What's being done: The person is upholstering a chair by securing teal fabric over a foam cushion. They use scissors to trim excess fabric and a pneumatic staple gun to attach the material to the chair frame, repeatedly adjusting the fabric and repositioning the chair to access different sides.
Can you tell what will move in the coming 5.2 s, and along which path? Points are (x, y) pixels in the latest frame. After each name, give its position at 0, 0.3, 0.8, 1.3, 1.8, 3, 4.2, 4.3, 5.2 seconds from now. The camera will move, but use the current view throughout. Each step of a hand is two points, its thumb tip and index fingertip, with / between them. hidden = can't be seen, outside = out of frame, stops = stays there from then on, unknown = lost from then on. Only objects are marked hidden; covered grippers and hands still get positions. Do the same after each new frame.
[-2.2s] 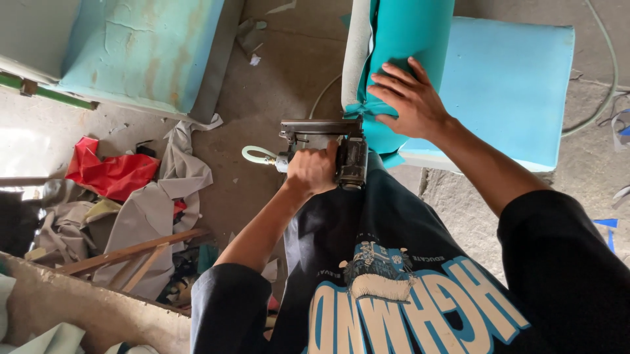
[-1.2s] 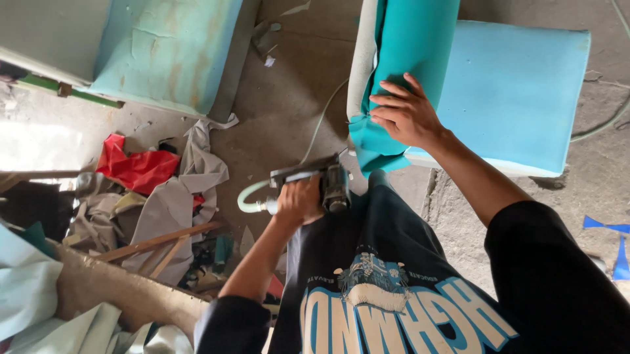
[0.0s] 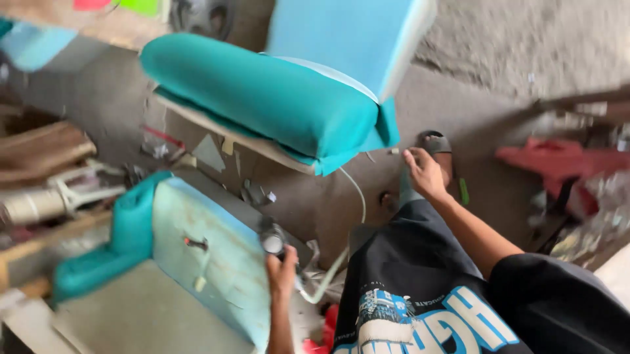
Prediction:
pneumatic staple gun: (273, 242) (194, 160) (198, 96) (190, 65) (202, 72) (199, 92) stops
left hand: (288, 247)/(290, 249) (214, 164)/(195, 151) (220, 110)/(209, 101) (206, 88)/(184, 69) (221, 113)/(199, 81) (304, 139)/(304, 136) (270, 141)/(311, 138) (272, 141)/(305, 140) (291, 141)/(297, 144)
right hand: (404, 152)/(405, 153) (379, 162)/(374, 169) (359, 111)/(362, 104) (337, 111)/(342, 108) (282, 149)/(327, 134) (292, 140)/(308, 134) (341, 113)/(345, 110) (341, 112)/(345, 109) (285, 142)/(300, 146)

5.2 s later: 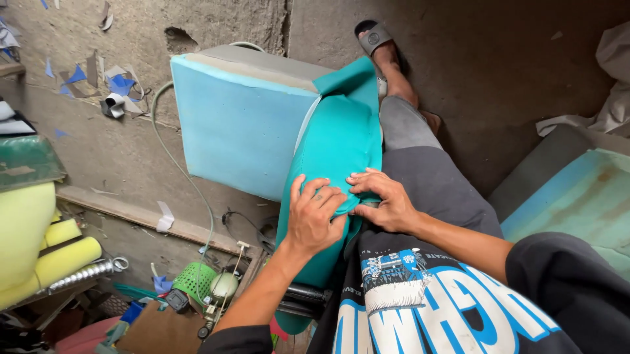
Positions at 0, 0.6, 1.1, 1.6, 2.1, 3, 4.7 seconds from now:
pneumatic staple gun: (303, 300) (303, 300) (303, 300) (303, 300) (303, 300) (333, 316) hidden
chair with teal fabric and blue foam seat: (303, 152) (303, 152) (303, 152) (303, 152) (303, 152) (303, 152) (317, 171)
left hand: (343, 207)/(345, 199) (338, 203)/(345, 198) (354, 227)/(348, 221) (360, 212)/(363, 208) (334, 236)/(334, 232) (363, 294)/(339, 310) outside
right hand: (347, 211)/(351, 192) (346, 205)/(348, 194) (373, 207)/(364, 194) (369, 185)/(367, 184) (376, 201)/(374, 198) outside (320, 182)/(324, 216)

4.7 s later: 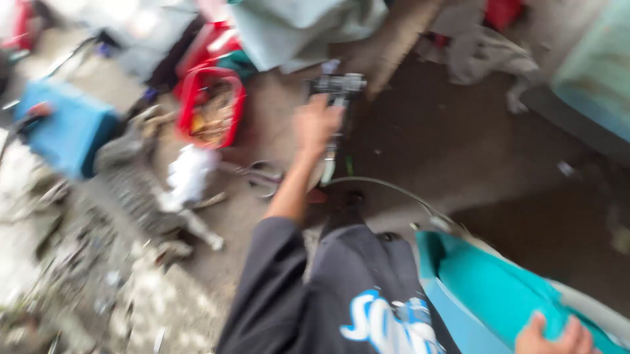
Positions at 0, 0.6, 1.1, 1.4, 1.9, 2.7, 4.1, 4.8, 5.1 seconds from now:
pneumatic staple gun: (337, 96) (338, 118) (338, 118) hidden hidden hidden hidden hidden hidden
scissors: (254, 175) (228, 181) (459, 279) (491, 330) (501, 335) (508, 334) (518, 282) (490, 326) (492, 329)
chair with teal fabric and blue foam seat: (512, 300) (529, 338) outside outside outside outside outside outside outside
left hand: (329, 112)/(317, 101) (222, 178)/(212, 184) (469, 275)/(460, 270) (530, 301)/(520, 319) (533, 302)/(526, 320) (546, 297)/(531, 319) (543, 291)/(541, 280) (533, 292)/(526, 314) (534, 293)/(530, 311)
right hand: (526, 310)/(562, 320) (539, 305)/(550, 303) (528, 313)/(547, 300) (536, 316)/(550, 303) (540, 315)/(553, 303) (542, 314)/(553, 305) (545, 307)/(565, 304) (541, 281)/(541, 278) (541, 275)/(544, 281)

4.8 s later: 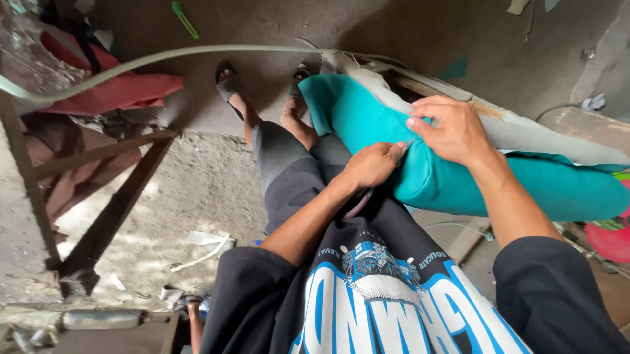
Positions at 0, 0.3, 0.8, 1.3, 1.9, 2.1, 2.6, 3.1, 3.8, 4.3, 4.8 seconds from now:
scissors: (370, 189) (372, 189) (373, 180) (380, 178) (374, 170) (381, 168) (379, 176) (381, 180) (383, 184) (374, 173) (377, 183)
left hand: (404, 142)/(402, 166) (406, 141)/(407, 159) (413, 138)/(406, 163) (420, 136)/(414, 163) (429, 129)/(410, 165) (423, 134)/(414, 159) (415, 134)/(413, 153) (419, 132)/(412, 159) (415, 131)/(412, 159) (422, 130)/(411, 165) (386, 111)/(397, 142)
right hand: (415, 121)/(415, 117) (414, 114)/(419, 120) (416, 111)/(423, 116) (427, 108)/(433, 116) (429, 104)/(436, 115) (429, 104)/(437, 115) (421, 109)/(429, 113) (421, 107)/(425, 113) (423, 105)/(422, 111) (427, 107)/(428, 113) (428, 106)/(431, 112)

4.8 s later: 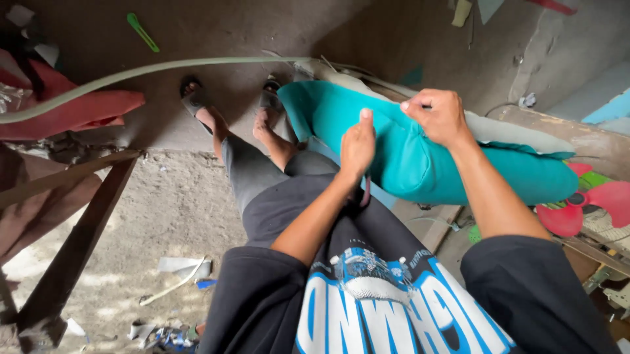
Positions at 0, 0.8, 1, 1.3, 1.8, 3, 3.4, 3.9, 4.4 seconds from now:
scissors: (364, 180) (319, 191) (318, 192) (352, 157) (374, 158) (402, 195) (422, 142) (434, 38) (438, 49)
chair with teal fabric and blue foam seat: (433, 157) (431, 153) (436, 154) (443, 156) (443, 157) (492, 196) stops
left hand: (368, 108)/(379, 139) (329, 207)/(306, 200) (323, 207)/(308, 206) (368, 180)/(349, 175) (377, 182)/(360, 173) (379, 216)/(379, 193) (401, 163)/(415, 131) (417, 102)/(415, 91) (416, 100)/(421, 84)
right hand: (404, 103)/(407, 108) (412, 116)/(414, 96) (411, 118)/(413, 97) (413, 116)/(417, 97) (413, 113)/(418, 98) (421, 174)/(395, 172) (438, 157)/(436, 159) (414, 136)/(458, 157) (410, 137)/(449, 156)

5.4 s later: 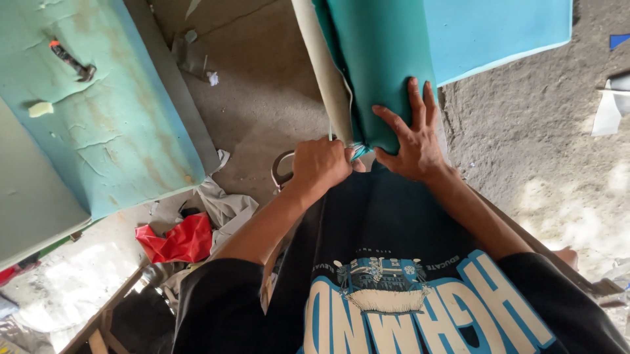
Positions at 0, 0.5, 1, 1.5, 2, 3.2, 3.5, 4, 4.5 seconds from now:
scissors: (310, 163) (317, 155) (323, 153) (312, 179) (311, 172) (369, 158) (373, 148) (372, 145) (375, 155)
left hand: (352, 154)/(335, 158) (356, 148)/(336, 154) (356, 149)/(339, 151) (350, 158)/(335, 168) (345, 160)/(329, 167) (386, 177)/(364, 168) (381, 171)/(368, 166) (376, 167)/(368, 163) (377, 176)/(370, 169)
right hand: (373, 145)/(373, 107) (372, 147)/(373, 107) (371, 145)/(372, 107) (371, 139)/(371, 104) (370, 140)/(370, 104) (386, 141)/(383, 142) stops

